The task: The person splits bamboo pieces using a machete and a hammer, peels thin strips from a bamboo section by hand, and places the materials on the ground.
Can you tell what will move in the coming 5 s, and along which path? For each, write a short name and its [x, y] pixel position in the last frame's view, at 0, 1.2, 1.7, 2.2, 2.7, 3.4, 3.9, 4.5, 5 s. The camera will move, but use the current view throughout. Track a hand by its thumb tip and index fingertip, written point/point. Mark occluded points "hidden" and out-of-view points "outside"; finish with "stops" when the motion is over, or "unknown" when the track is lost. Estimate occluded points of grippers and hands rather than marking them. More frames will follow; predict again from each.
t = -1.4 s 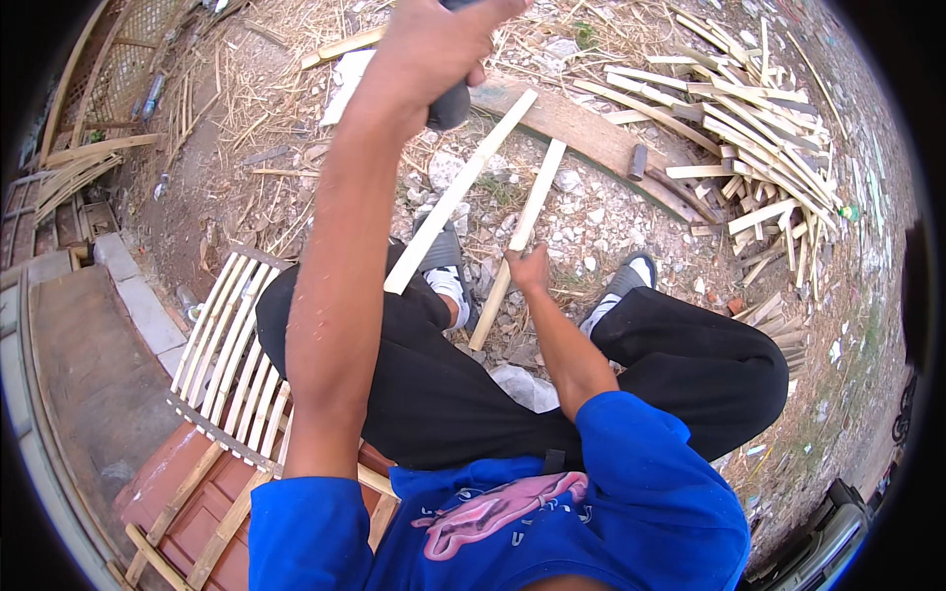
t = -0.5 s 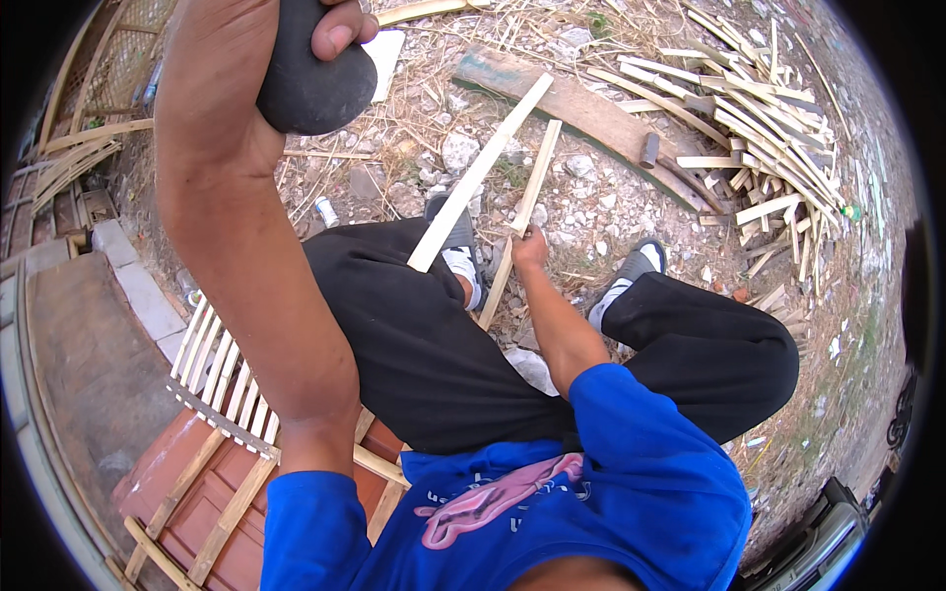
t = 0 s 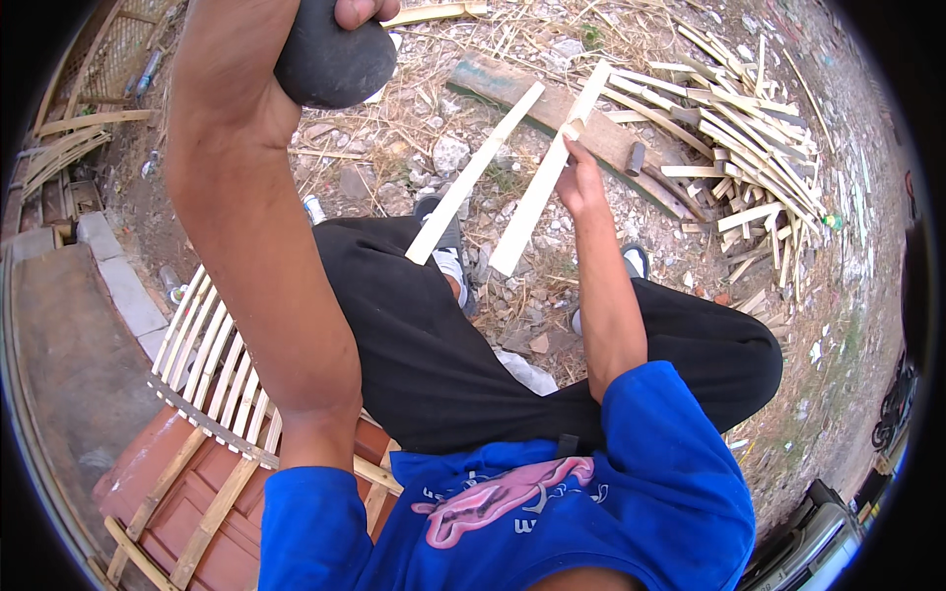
black-handled machete: [334, 52] outside outside outside outside outside [568, 1] outside [597, 30]
pale bamboo strip: [551, 167] [822, 275] [737, 424] [731, 420] stops
pale bamboo strip: [473, 171] hidden [744, 432] [734, 432] stops

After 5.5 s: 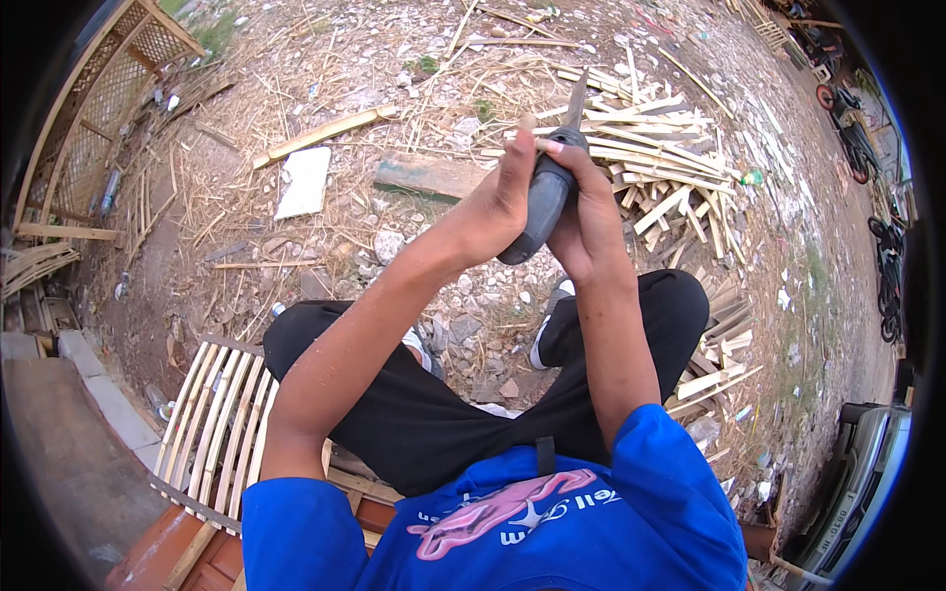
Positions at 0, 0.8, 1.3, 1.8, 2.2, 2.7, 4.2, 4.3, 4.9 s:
black-handled machete: [562, 151] [510, 315] [498, 297] [487, 279] [502, 280] [498, 280] [479, 276] stops
wide brown bamboo section: [322, 133] [322, 133] [322, 133] [322, 133] [322, 133] [328, 131] [454, 220] [447, 223] [431, 213]
left hand: [527, 132]/[556, 174] [542, 42]/[480, 84] [377, 60]/[357, 66] [331, 211]/[326, 203] [383, 133]/[380, 113] [374, 124]/[366, 113] [476, 149]/[460, 146] [471, 150]/[457, 148] [325, 417]/[282, 397]
right hand: [562, 147]/[535, 152] [489, 293]/[490, 296] [492, 318]/[501, 320] [483, 317]/[494, 304] [498, 328]/[512, 317] [495, 326]/[511, 316] [485, 179]/[491, 129] [482, 183]/[484, 142] [475, 188]/[478, 165]

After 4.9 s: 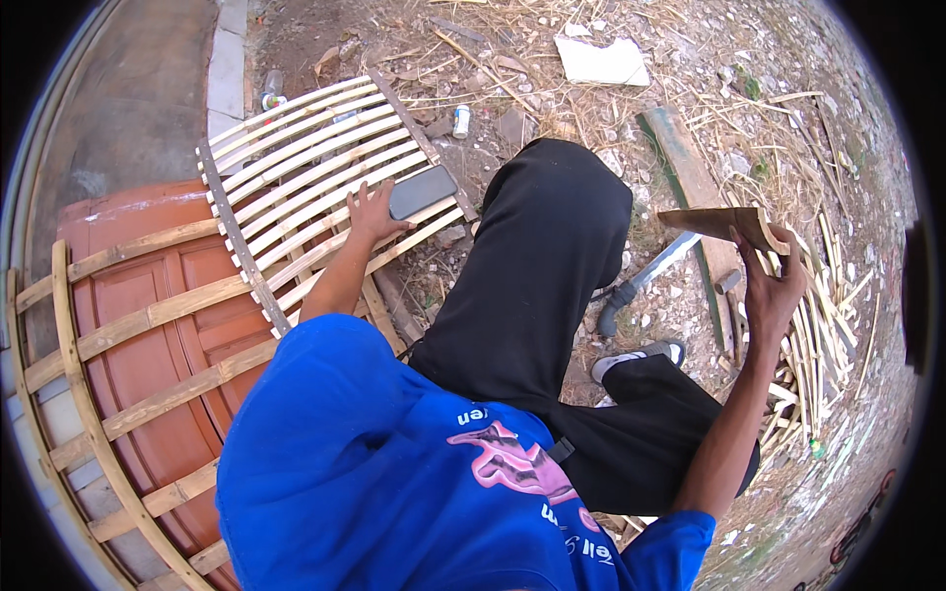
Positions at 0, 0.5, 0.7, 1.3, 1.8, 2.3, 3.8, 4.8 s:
left hand: [408, 231]/[390, 181] [419, 219]/[412, 168] [416, 219]/[410, 170] [412, 224]/[407, 174] [402, 228]/[386, 192] [438, 310]/[444, 296] [741, 373]/[750, 336] [822, 295]/[827, 261]
right hand: [745, 236]/[763, 225] [756, 244]/[772, 238] [748, 242]/[767, 239] [754, 244]/[775, 238] [759, 243]/[776, 233] [755, 240]/[774, 233] [760, 238]/[782, 230] [793, 255]/[805, 246]

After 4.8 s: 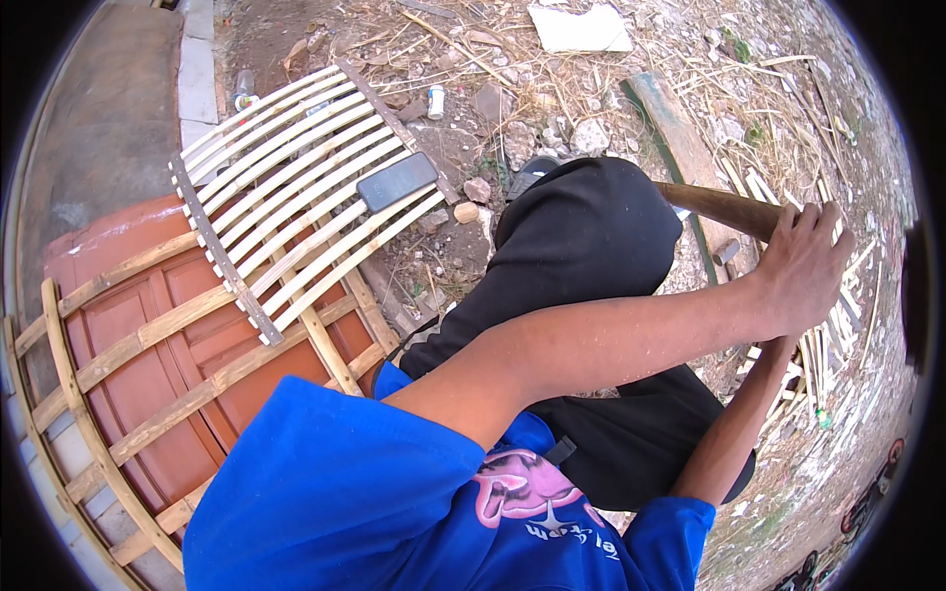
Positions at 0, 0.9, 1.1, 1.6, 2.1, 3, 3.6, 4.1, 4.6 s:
black-handled machete: [679, 214] [679, 214] [679, 214] [679, 214] [679, 214] [635, 249] [634, 243] [833, 306] [824, 247]
wide brown bamboo section: [732, 211] [730, 215] [727, 212] [729, 212] [835, 231] [787, 152] [801, 159] [786, 157] [804, 184]
left hand: [831, 278]/[836, 240] [826, 287]/[832, 261] unknown
right hand: [798, 232]/[811, 223] [811, 249]/[813, 244] [809, 250]/[810, 238] [804, 245]/[817, 230] [799, 213]/[820, 203] [609, 278]/[635, 287] [596, 275]/[620, 285] [773, 312]/[777, 316] [763, 281]/[776, 263]

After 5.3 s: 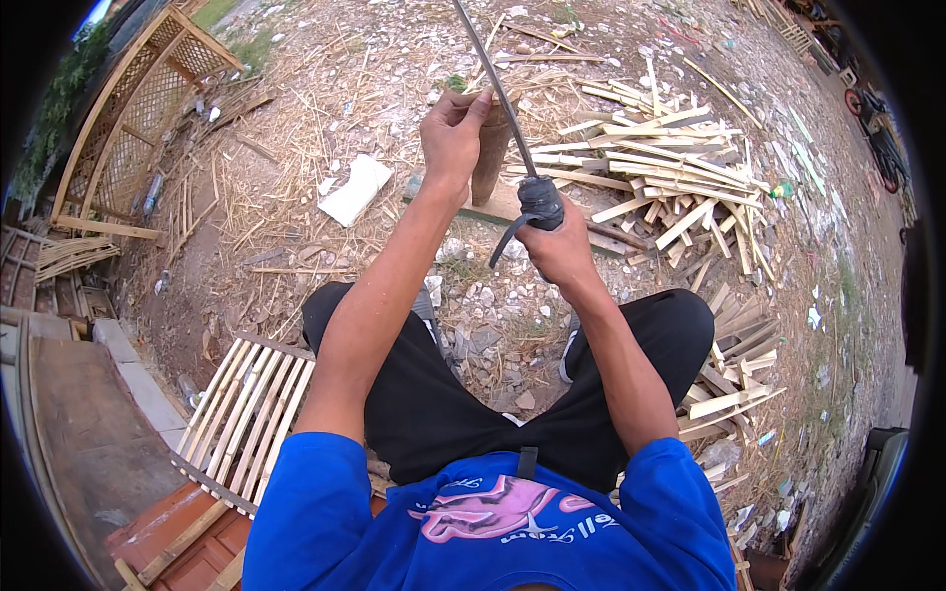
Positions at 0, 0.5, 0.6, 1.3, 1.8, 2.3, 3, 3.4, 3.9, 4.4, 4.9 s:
black-handled machete: [526, 155] [530, 157] [529, 158] [528, 169] [528, 155] [528, 168] [539, 167] [553, 157] [529, 169] [544, 163] [488, 113]
wide brown bamboo section: [491, 151] [493, 152] [493, 153] [488, 157] [491, 134] [499, 155] [506, 151] [506, 107] [498, 146] [512, 145] [507, 111]
left hand: [492, 94]/[488, 104] [490, 96]/[488, 107] [488, 96]/[488, 107] [488, 135]/[482, 118] [482, 118]/[480, 100] [506, 150]/[493, 106] [514, 170]/[486, 114] [512, 132]/[499, 105] [514, 152]/[505, 132] [507, 163]/[485, 116] [495, 151]/[484, 152]
right hand: [517, 227]/[521, 205] [516, 226]/[521, 205] [515, 225]/[521, 206] [518, 238]/[522, 219] [517, 233]/[522, 214] [516, 238]/[522, 223] [523, 234]/[530, 225] [526, 230]/[534, 213] [520, 237]/[526, 225] [516, 227]/[524, 215] [458, 196]/[466, 161]

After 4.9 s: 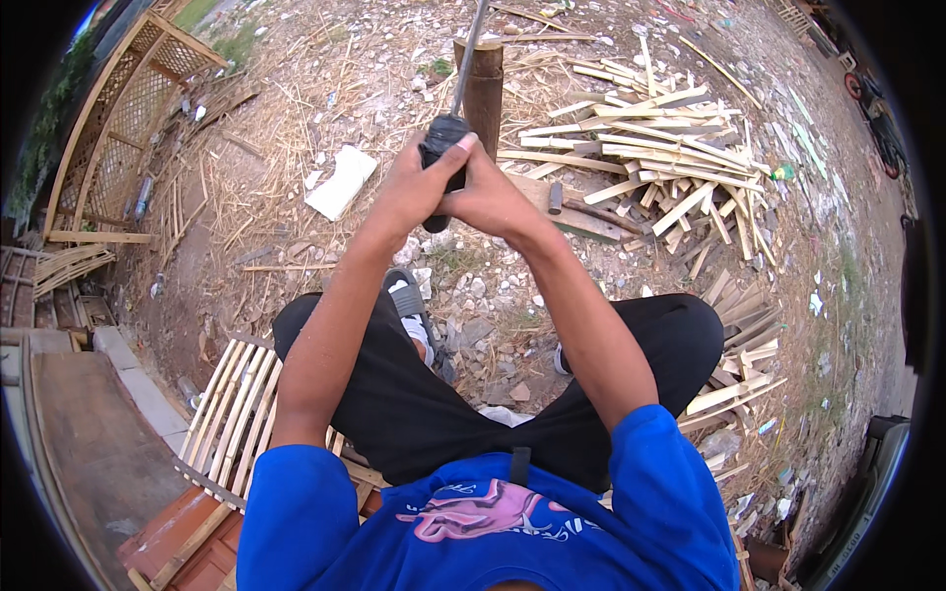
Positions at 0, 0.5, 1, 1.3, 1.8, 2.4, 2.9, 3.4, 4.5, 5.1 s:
black-handled machete: [457, 103] [396, 107] [393, 99] [398, 97] [410, 92] [427, 97] [426, 101] [432, 104] [433, 112] [496, 127]
wooden-handled hammer: [582, 208] [577, 206] [571, 216] [573, 202] outside outside outside outside [557, 185] hidden
wide brown bamboo section: [482, 98] [457, 99] [451, 90] [436, 95] [435, 100] [441, 85] [438, 89] [440, 86] [429, 85] [457, 112]
left hand: [469, 143]/[459, 143] [401, 140]/[398, 147] [401, 139]/[396, 147] [406, 137]/[398, 149] [421, 125]/[404, 143] [438, 132]/[415, 142] [441, 134]/[421, 148] [448, 138]/[423, 149] [464, 152]/[443, 159] [467, 148]/[503, 158]
right hand: [432, 193]/[441, 154] [584, 231]/[597, 213] [584, 233]/[589, 220] [580, 217]/[591, 204] outside outside [501, 2]/[535, 20] outside [559, 188]/[562, 206] [489, 169]/[501, 161]

